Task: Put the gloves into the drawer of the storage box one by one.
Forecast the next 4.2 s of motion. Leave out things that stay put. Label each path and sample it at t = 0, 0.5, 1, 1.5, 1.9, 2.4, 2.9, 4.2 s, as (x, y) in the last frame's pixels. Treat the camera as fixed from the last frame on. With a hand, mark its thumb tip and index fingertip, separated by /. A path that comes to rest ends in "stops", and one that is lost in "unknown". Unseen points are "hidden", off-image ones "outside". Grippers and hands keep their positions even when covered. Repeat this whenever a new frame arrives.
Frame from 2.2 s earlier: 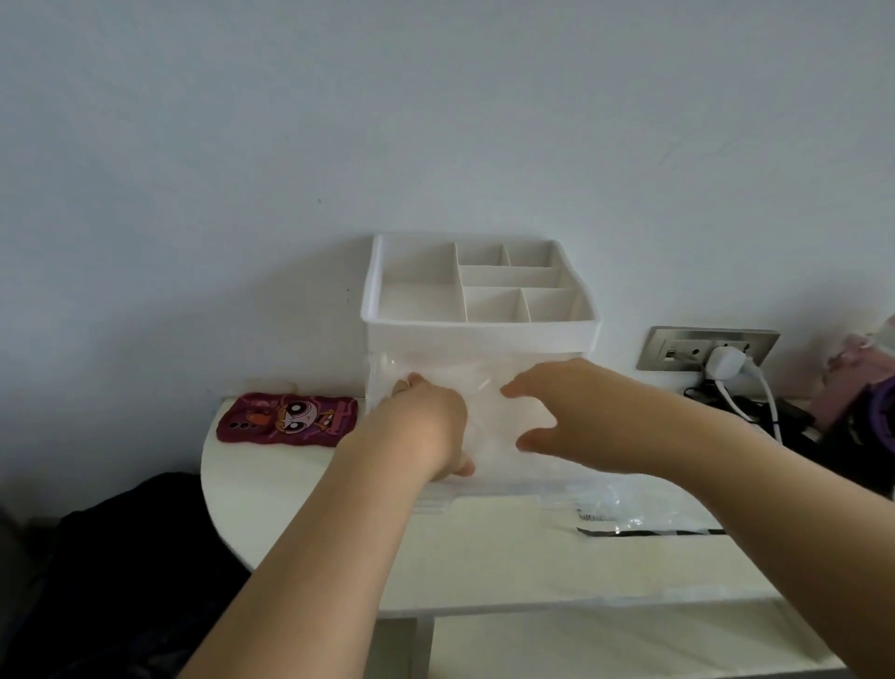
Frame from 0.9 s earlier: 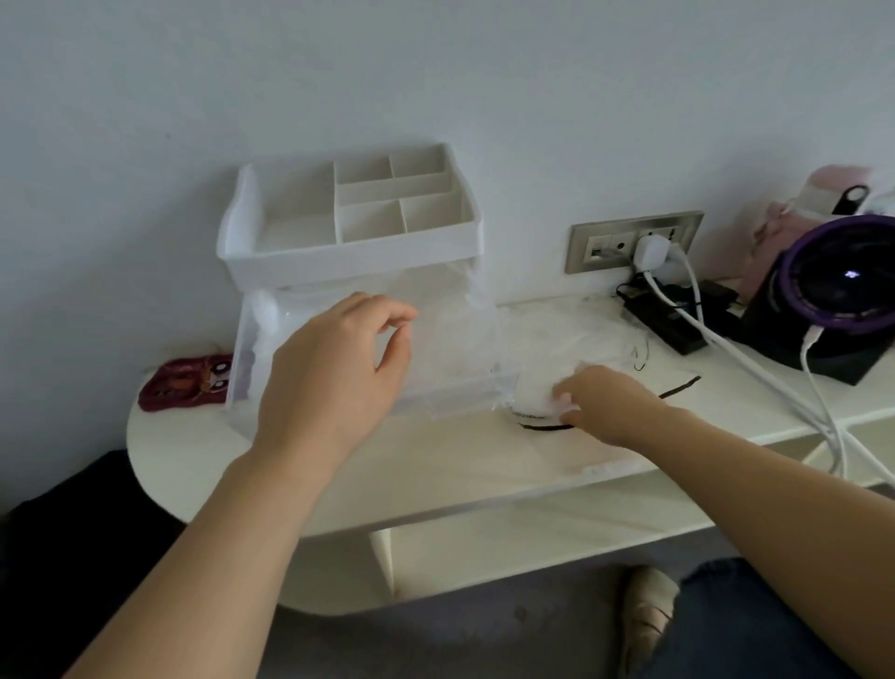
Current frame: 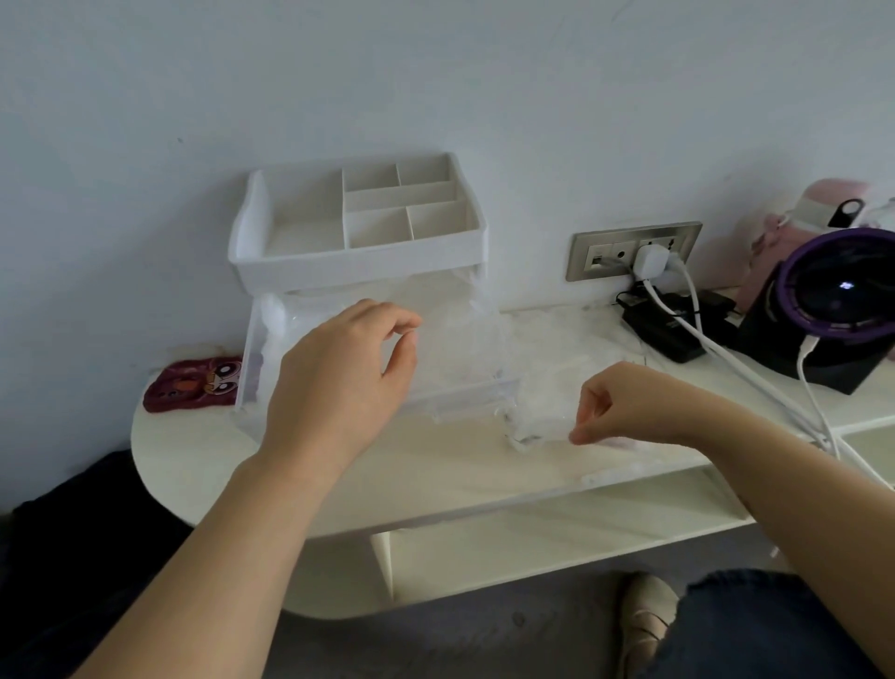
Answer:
clear disposable glove: (559, 399) (571, 436) (558, 330) (344, 336) (346, 344) (371, 351) (383, 349) (389, 324)
left hand: (406, 329)/(415, 321) (405, 332)/(414, 322) (427, 291)/(443, 284) (344, 305)/(311, 256) (289, 340)/(320, 250) (340, 333)/(350, 306) (373, 404)/(356, 334) (462, 375)/(445, 362)
right hand: (566, 439)/(585, 433) (563, 428)/(579, 444) (547, 200)/(550, 235) (338, 284)/(313, 317) (373, 383)/(364, 308) (371, 400)/(357, 315) (401, 397)/(414, 340) (586, 486)/(546, 426)

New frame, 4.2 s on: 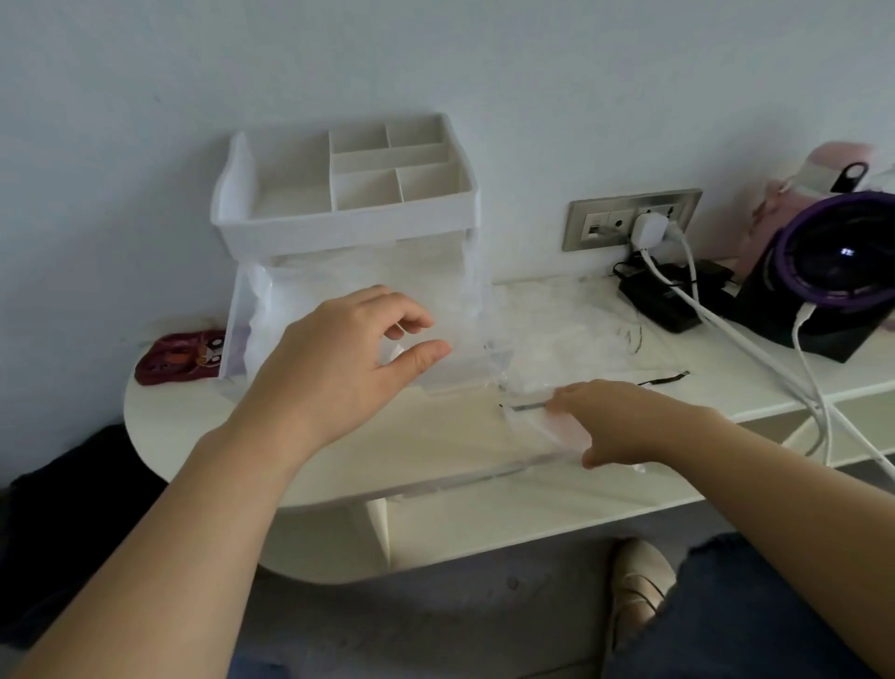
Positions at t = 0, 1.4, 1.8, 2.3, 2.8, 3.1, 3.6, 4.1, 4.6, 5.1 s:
clear disposable glove: (559, 392) (344, 306) (318, 313) (372, 319) (367, 311) (394, 296) (394, 296) (394, 296) (394, 296) hidden
clear disposable glove: hidden hidden hidden hidden hidden hidden (561, 382) (557, 379) (562, 378) (542, 270)
left hand: (453, 337)/(437, 327) (327, 278)/(344, 249) (271, 287)/(254, 205) (354, 362)/(366, 305) (371, 364)/(369, 297) (361, 348)/(356, 288) (402, 308)/(415, 297) (407, 320)/(419, 309) (400, 319)/(415, 310) (383, 277)/(396, 262)
right hand: (579, 453)/(540, 395) (340, 265)/(326, 281) (352, 363)/(337, 296) (416, 364)/(373, 291) (363, 332)/(410, 360) (379, 299)/(401, 341) (547, 464)/(545, 419) (561, 418)/(544, 414) (556, 426)/(587, 420) (516, 132)/(533, 164)

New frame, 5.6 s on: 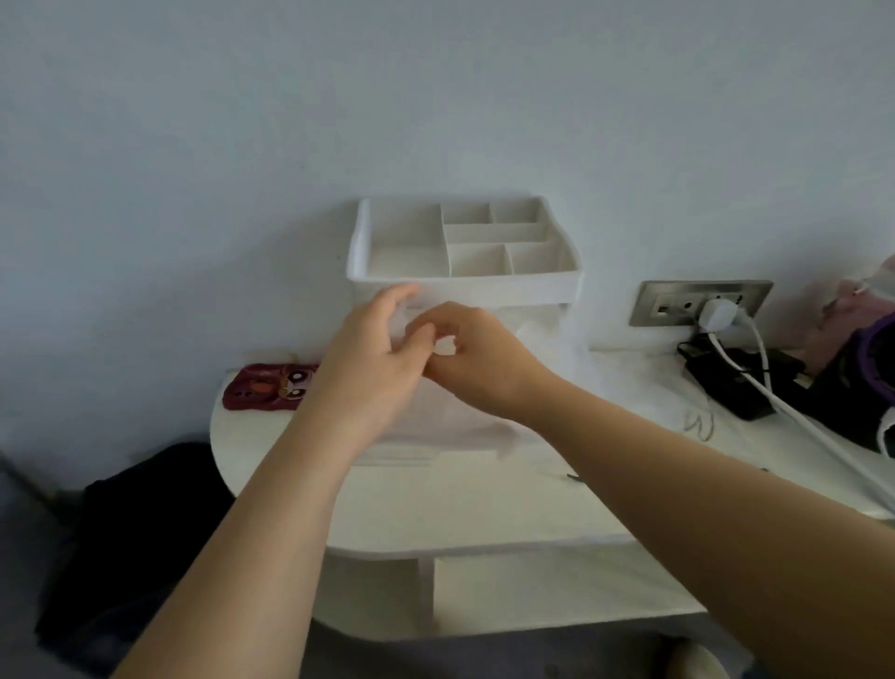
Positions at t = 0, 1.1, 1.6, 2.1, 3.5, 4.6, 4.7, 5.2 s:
clear disposable glove: (468, 392) (474, 380) (467, 371) (494, 349) (494, 349) hidden hidden hidden
clear disposable glove: hidden hidden hidden hidden (618, 431) (457, 335) (446, 325) (444, 334)
left hand: (432, 319)/(420, 273) (450, 393)/(472, 345) (474, 426)/(455, 343) (480, 368)/(474, 348) (512, 405)/(511, 382) (437, 268)/(479, 292) (423, 292)/(455, 295) (377, 315)/(403, 284)
right hand: (398, 349)/(398, 347) (483, 427)/(460, 347) (470, 435)/(473, 352) (548, 335)/(543, 334) (622, 468)/(634, 473) (431, 317)/(416, 342) (437, 331)/(422, 339) (486, 283)/(461, 307)

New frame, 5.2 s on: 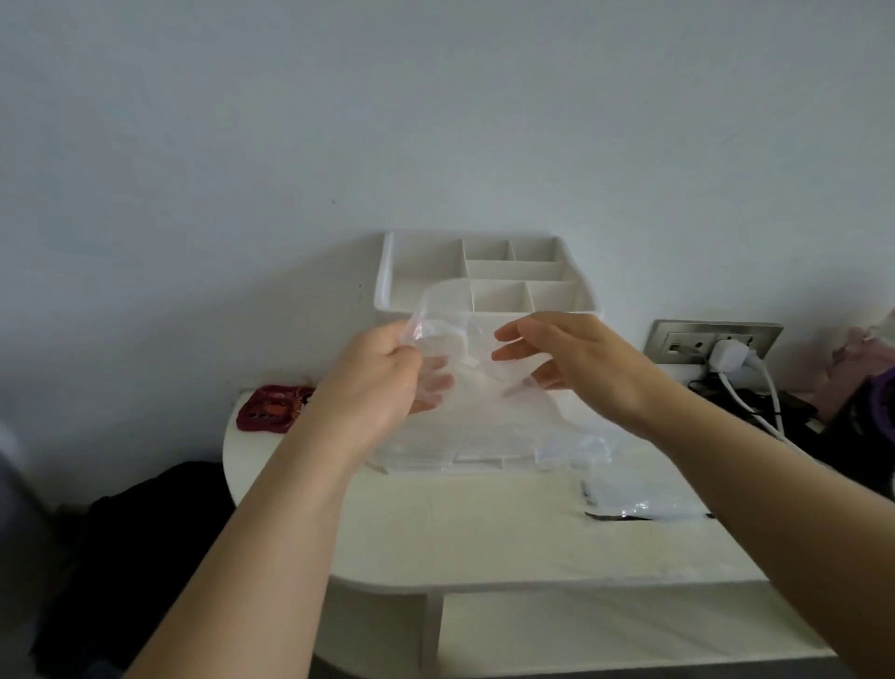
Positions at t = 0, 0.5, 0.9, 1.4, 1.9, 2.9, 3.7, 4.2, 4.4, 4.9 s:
translucent plastic drawer: (487, 413) (487, 413) (487, 413) (487, 413) (487, 413) (503, 396) (546, 662) (565, 663) (540, 618) (554, 477)
clear disposable glove: (475, 371) (501, 361) (501, 370) (506, 379) (489, 387) (521, 388) hidden hidden hidden hidden
left hand: (408, 348)/(434, 319) (405, 320)/(447, 292) (399, 350)/(383, 291) (461, 382)/(453, 419) (489, 420)/(463, 400) (490, 374)/(494, 348) (552, 513)/(550, 489) (547, 499)/(544, 479) (564, 494)/(563, 448) (584, 437)/(547, 416)
right hand: (517, 323)/(490, 345) (515, 331)/(518, 332) (517, 263)/(507, 271) (500, 278)/(493, 251) (480, 420)/(491, 376) (548, 360)/(537, 357) (577, 509)/(566, 488) (565, 498)/(561, 504) (583, 473)/(580, 483) (649, 391)/(650, 411)

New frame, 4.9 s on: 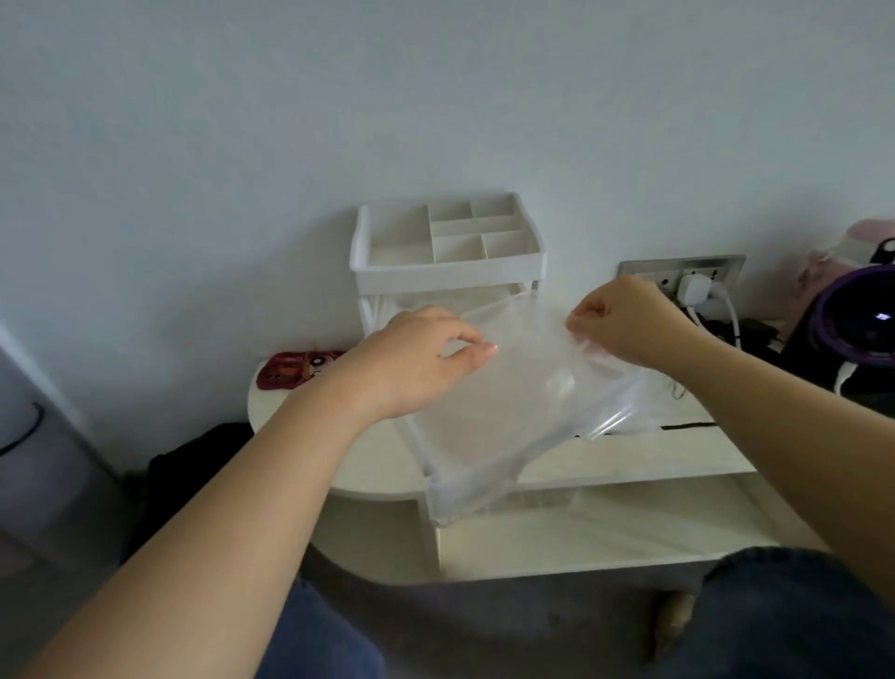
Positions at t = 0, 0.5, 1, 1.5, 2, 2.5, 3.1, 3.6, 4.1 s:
translucent plastic drawer: (503, 392) (467, 356) (454, 340) (466, 331) (457, 339) stops
clear disposable glove: hidden hidden hidden hidden (601, 408) (594, 404) (627, 399) (641, 404) (598, 380)
left hand: (500, 344)/(487, 340) (447, 381)/(454, 375) (420, 346)/(427, 348) (441, 351)/(448, 329) (582, 452)/(586, 429) (586, 447)/(579, 384) (594, 446)/(584, 388) (609, 354)/(616, 370) (567, 338)/(591, 340)
right hand: (580, 315)/(585, 333) (569, 312)/(574, 332) (527, 308)/(530, 303) (568, 346)/(577, 338) (624, 443)/(606, 424) (613, 412)/(603, 386) (626, 393)/(659, 403) (640, 324)/(635, 338) (615, 315)/(589, 315)

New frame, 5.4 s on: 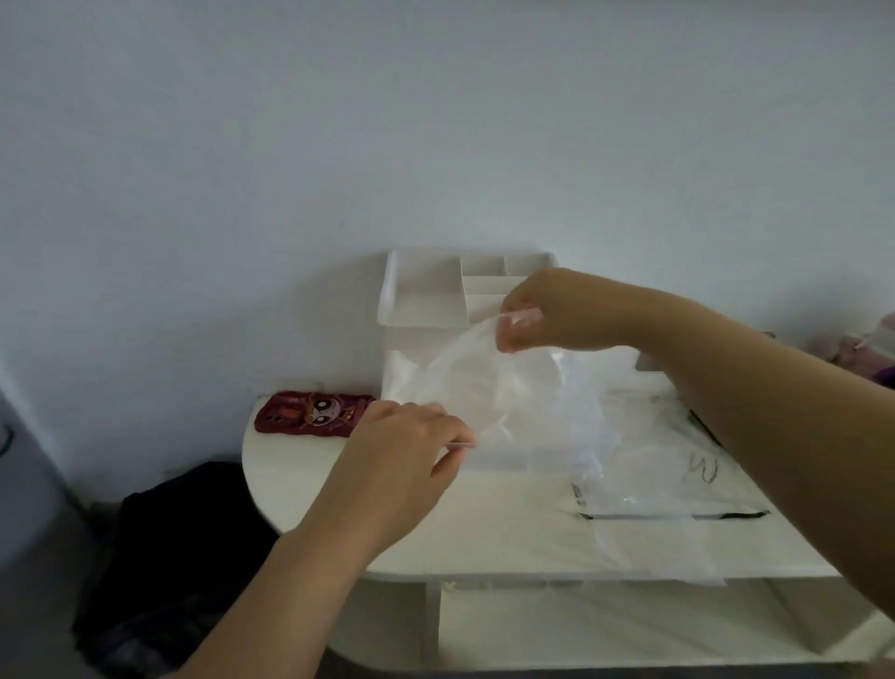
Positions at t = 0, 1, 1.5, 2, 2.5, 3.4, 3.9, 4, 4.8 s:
clear disposable glove: (510, 392) (515, 413) (493, 407) (491, 405) (514, 398) stops
clear disposable glove: hidden hidden hidden hidden hidden (695, 514) (695, 514) (695, 514) (723, 521)
left hand: (469, 436)/(482, 434) (473, 405)/(484, 403) (482, 429)/(454, 400) (489, 427)/(458, 399) (504, 405)/(504, 415) (521, 426)/(492, 420) (593, 512)/(608, 510) (611, 543)/(623, 534) (590, 570)/(595, 526)
right hand: (494, 343)/(504, 345) (472, 376)/(472, 354) (509, 431)/(513, 393) (535, 426)/(528, 428) (535, 428)/(515, 442) (541, 440)/(539, 415) (651, 508)/(658, 521) (651, 527)/(640, 515) (662, 559)/(683, 557)

